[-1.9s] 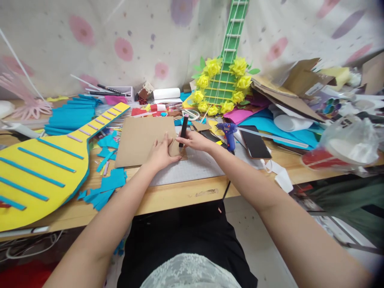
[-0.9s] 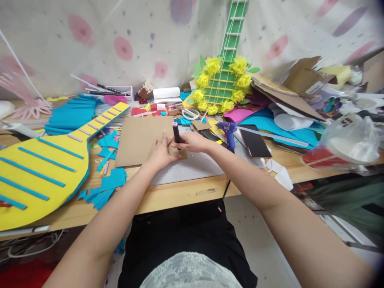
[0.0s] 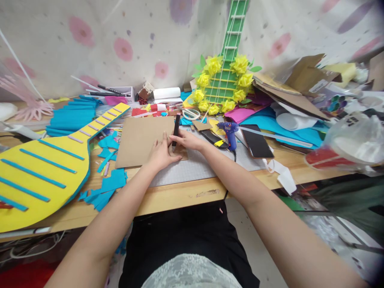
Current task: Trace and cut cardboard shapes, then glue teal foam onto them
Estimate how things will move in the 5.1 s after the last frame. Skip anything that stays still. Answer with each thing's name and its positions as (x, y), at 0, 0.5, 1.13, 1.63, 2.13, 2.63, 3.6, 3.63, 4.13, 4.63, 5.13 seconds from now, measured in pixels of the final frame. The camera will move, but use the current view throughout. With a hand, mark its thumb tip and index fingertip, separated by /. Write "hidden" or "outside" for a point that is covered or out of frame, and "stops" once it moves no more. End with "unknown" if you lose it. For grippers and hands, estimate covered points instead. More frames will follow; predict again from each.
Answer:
black marker pen: (176, 130) (182, 126) (188, 123) (189, 123) (187, 122) (190, 122) (188, 121) (188, 121) (185, 115) (180, 116) (177, 118)
small curved cardboard template: (176, 150) (176, 148) (177, 148) (177, 147) (177, 147) (177, 147) (176, 147) (176, 147) (173, 140) stops
left hand: (181, 157)/(172, 133) (182, 157)/(170, 130) (182, 157)/(171, 132) (182, 157)/(171, 131) (182, 157)/(171, 132) (182, 157)/(172, 132) (181, 157)/(170, 131) (181, 157)/(170, 131) (179, 148)/(166, 125) (178, 149)/(169, 130) (178, 148)/(172, 135)
right hand: (169, 137)/(167, 136) (173, 129)/(175, 130) (178, 123)/(182, 126) (180, 122)/(183, 126) (179, 122)/(181, 124) (178, 120)/(181, 123) unknown

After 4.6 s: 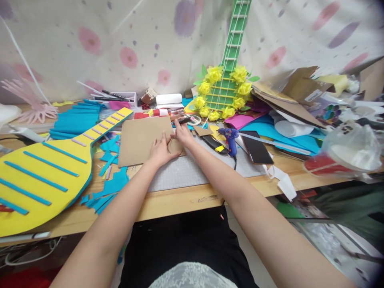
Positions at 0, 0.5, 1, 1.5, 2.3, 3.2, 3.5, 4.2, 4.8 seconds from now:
black marker pen: (182, 122) (179, 123) (178, 124) (165, 121) (159, 126) (177, 107) (188, 118) (189, 133) (187, 144)
left hand: (180, 153)/(171, 134) (179, 152)/(174, 140) (179, 152)/(171, 142) (180, 152)/(170, 140) (181, 152)/(169, 142) (180, 153)/(169, 143) (181, 152)/(171, 141) (180, 153)/(169, 148) (172, 148)/(169, 146)
right hand: (174, 118)/(174, 121) (170, 122)/(172, 122) (171, 123)/(173, 122) (158, 126)/(161, 128) (156, 133)/(155, 132) (169, 112)/(171, 112) (178, 116)/(180, 120) (181, 133)/(184, 129) (180, 149)/(182, 139)

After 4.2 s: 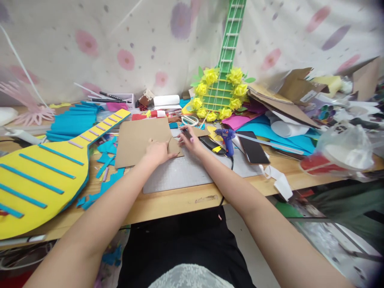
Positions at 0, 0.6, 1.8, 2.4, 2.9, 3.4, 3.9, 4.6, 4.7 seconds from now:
black marker pen: (187, 134) (184, 145) (184, 146) (185, 146) (184, 146) (187, 133) (184, 139) (176, 136) (176, 136)
small curved cardboard template: (173, 146) (172, 147) (172, 147) (173, 147) (172, 146) (172, 146) (169, 146) (165, 145) (164, 145)
left hand: (177, 154)/(166, 149) (169, 149)/(167, 147) (169, 151)/(164, 151) (170, 152)/(163, 152) (169, 151)/(163, 152) (170, 151)/(163, 152) (167, 151)/(162, 152) (153, 145)/(165, 145) (153, 145)/(165, 145)
right hand: (178, 134)/(182, 130) (178, 150)/(179, 140) (178, 152)/(178, 141) (180, 150)/(179, 140) (179, 150)/(178, 140) (176, 129)/(178, 130) (175, 130)/(175, 134) (166, 142)/(169, 140) (165, 142)/(168, 140)

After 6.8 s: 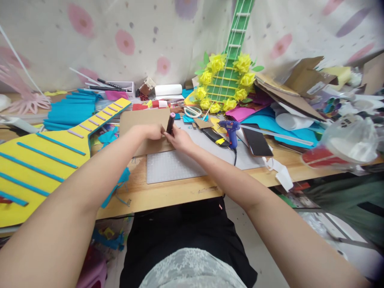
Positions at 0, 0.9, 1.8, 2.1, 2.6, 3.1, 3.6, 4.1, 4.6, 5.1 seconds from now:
black marker pen: (170, 124) (172, 124) (174, 128) (176, 131) (187, 130) (200, 124) (201, 128) (200, 133) (189, 145) (191, 145)
small curved cardboard template: hidden hidden (168, 137) (169, 136) (174, 138) stops
left hand: (162, 136)/(162, 137) (164, 138)/(164, 139) (170, 140)/(166, 141) (171, 140)/(165, 143) (171, 140)/(167, 141) (171, 140)/(168, 142) (179, 144)/(167, 142) stops
right hand: (164, 133)/(165, 129) (166, 135)/(166, 131) (167, 139)/(168, 135) (171, 142)/(171, 139) (181, 141)/(182, 139) (189, 130)/(190, 129) (190, 133)/(192, 132) (189, 134)/(188, 131) (181, 146)/(180, 136) (185, 143)/(182, 135)

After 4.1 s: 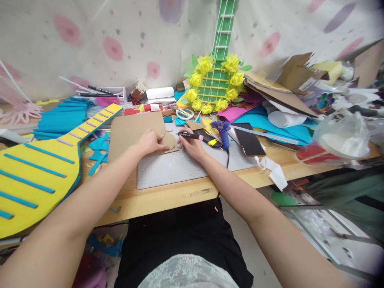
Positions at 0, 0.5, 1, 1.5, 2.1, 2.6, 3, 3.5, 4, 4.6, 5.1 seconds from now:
black marker pen: (190, 136) (180, 148) (182, 148) (183, 149) (185, 141) (188, 133) (186, 135) (192, 134) (192, 134) (192, 136) (194, 130)
small curved cardboard template: (168, 141) (167, 140) (167, 140) (168, 140) (168, 140) (168, 141) (167, 141) (168, 140) (152, 140) (141, 131) (140, 135)
left hand: (170, 148)/(159, 147) (170, 148)/(160, 147) (172, 148)/(159, 146) (171, 145)/(159, 145) (173, 147)/(159, 147) (172, 147)/(160, 146) (173, 147)/(159, 147) (172, 147)/(160, 146) (155, 145)/(147, 144) (147, 139)/(151, 134) (155, 141)/(156, 134)
right hand: (179, 137)/(179, 134) (172, 149)/(171, 140) (176, 147)/(173, 138) (177, 146)/(174, 139) (178, 140)/(176, 135) (177, 139)/(177, 138) (176, 141)/(177, 139) (181, 137)/(180, 136) (182, 136)/(180, 134) (183, 137)/(181, 133) (181, 134)/(184, 137)

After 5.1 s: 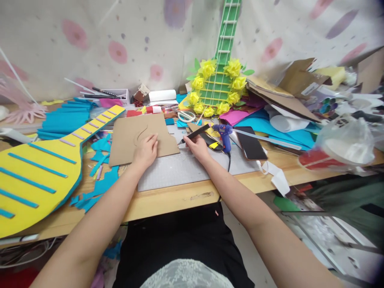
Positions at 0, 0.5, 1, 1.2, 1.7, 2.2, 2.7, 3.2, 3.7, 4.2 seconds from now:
black marker pen: (196, 133) (189, 137) (190, 137) (188, 138) (189, 138) (190, 137) (191, 136) (195, 136) (183, 147) (179, 142)
left hand: (156, 142)/(157, 136) (161, 146)/(161, 140) (161, 146)/(161, 140) (161, 146)/(161, 140) (162, 146)/(161, 140) (161, 146)/(161, 140) (162, 147)/(161, 140) (161, 146)/(161, 140) (141, 140)/(144, 132) (134, 141)/(134, 134)
right hand: (182, 136)/(185, 139) (176, 142)/(178, 144) (178, 140)/(180, 142) (176, 142)/(178, 144) (177, 142)/(179, 144) (178, 141)/(180, 143) (179, 140)/(181, 142) (183, 137)/(184, 139) (185, 141)/(178, 136) (176, 135)/(172, 132)

